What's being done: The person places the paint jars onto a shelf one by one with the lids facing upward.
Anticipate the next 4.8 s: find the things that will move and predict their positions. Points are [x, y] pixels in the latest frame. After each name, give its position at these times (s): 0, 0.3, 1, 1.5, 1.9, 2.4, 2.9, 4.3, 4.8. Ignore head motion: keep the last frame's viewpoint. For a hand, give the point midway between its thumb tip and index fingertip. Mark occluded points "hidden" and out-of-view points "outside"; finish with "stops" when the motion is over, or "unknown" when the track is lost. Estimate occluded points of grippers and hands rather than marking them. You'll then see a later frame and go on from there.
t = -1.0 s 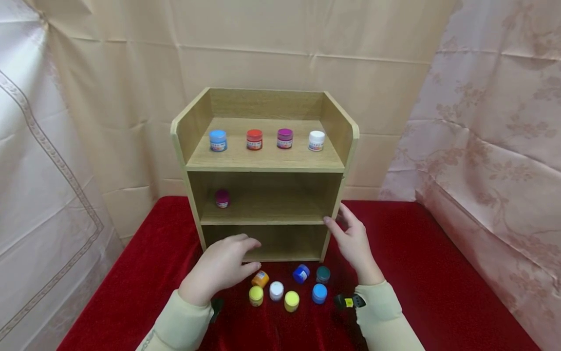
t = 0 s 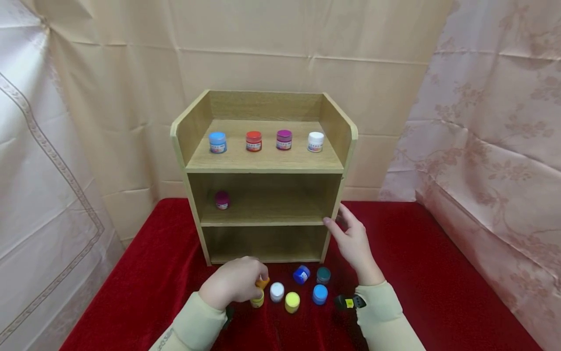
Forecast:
yellow paint jar: [257, 299] [257, 299] [259, 298] [257, 291] [252, 278] [244, 258] [242, 250] [250, 216] [250, 205]
left hand: [263, 288] [259, 295] [258, 296] [258, 292] [256, 279] [247, 258] [244, 250] [254, 216] [254, 203]

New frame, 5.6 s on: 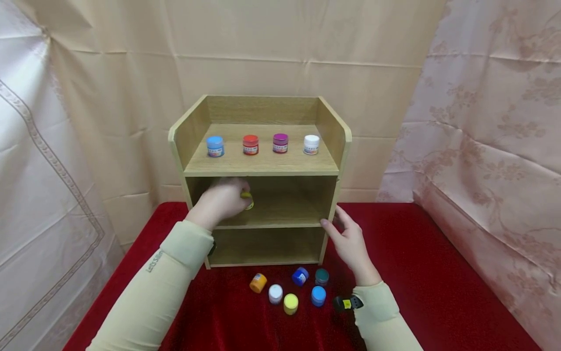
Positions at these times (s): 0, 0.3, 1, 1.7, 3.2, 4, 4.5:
left hand: [250, 196] [250, 198] [256, 198] [269, 204] [283, 244] [272, 261] [263, 279]

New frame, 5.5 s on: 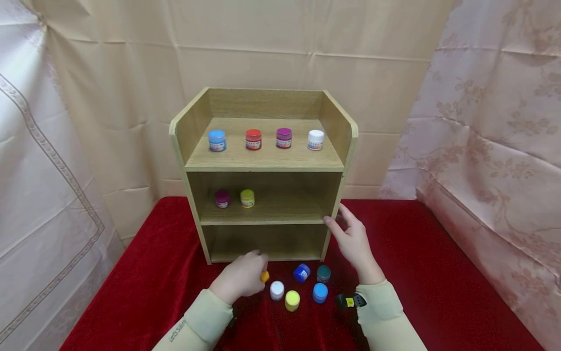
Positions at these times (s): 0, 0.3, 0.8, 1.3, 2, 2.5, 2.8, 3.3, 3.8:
orange paint jar: [264, 276] [263, 271] [256, 266] [253, 270] [253, 280] [252, 281] [252, 280] [249, 285] [249, 285]
left hand: [263, 279] [262, 274] [259, 266] [256, 272] [253, 278] stops

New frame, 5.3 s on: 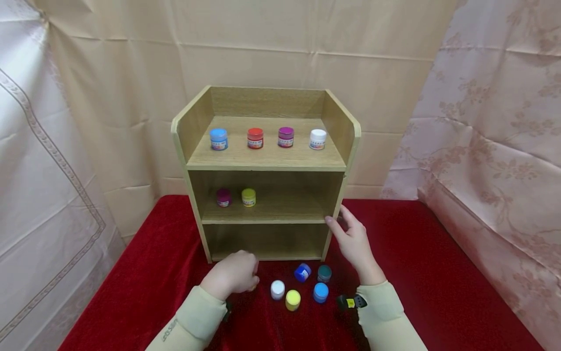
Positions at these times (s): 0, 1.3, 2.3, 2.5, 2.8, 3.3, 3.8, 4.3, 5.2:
orange paint jar: hidden [258, 270] [271, 211] [275, 200] [276, 196] [275, 192] [279, 198] stops
left hand: [253, 282] [261, 273] [274, 210] [277, 198] [279, 194] [276, 194] [280, 196] [285, 194] [301, 218]

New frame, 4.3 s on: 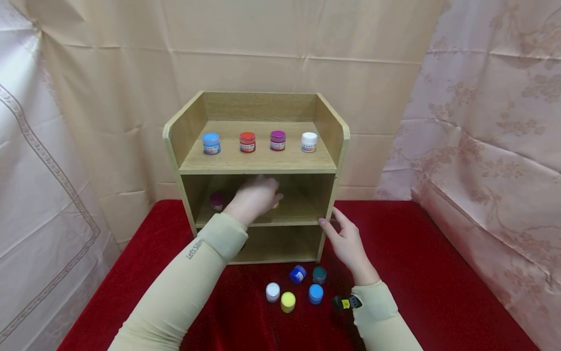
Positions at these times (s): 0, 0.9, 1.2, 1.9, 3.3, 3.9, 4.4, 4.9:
left hand: [278, 196] [293, 219] [283, 227] [279, 247] [271, 292] stops

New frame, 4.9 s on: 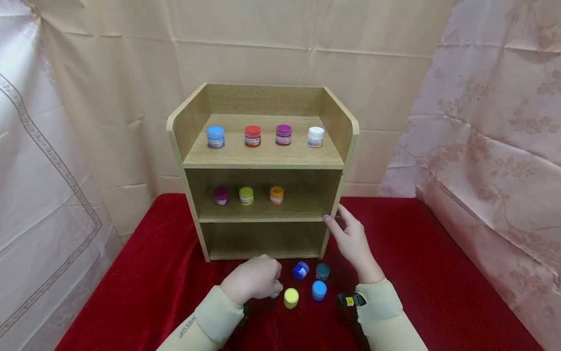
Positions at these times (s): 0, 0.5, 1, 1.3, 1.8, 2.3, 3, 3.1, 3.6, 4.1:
white paint jar: [274, 292] [274, 282] [274, 273] [276, 269] [272, 262] [282, 234] [301, 197] [303, 195] [309, 194] hidden
left hand: [276, 288] [276, 288] [275, 275] [278, 270] [278, 263] [288, 235] [305, 195] [307, 193] [312, 195] [315, 196]

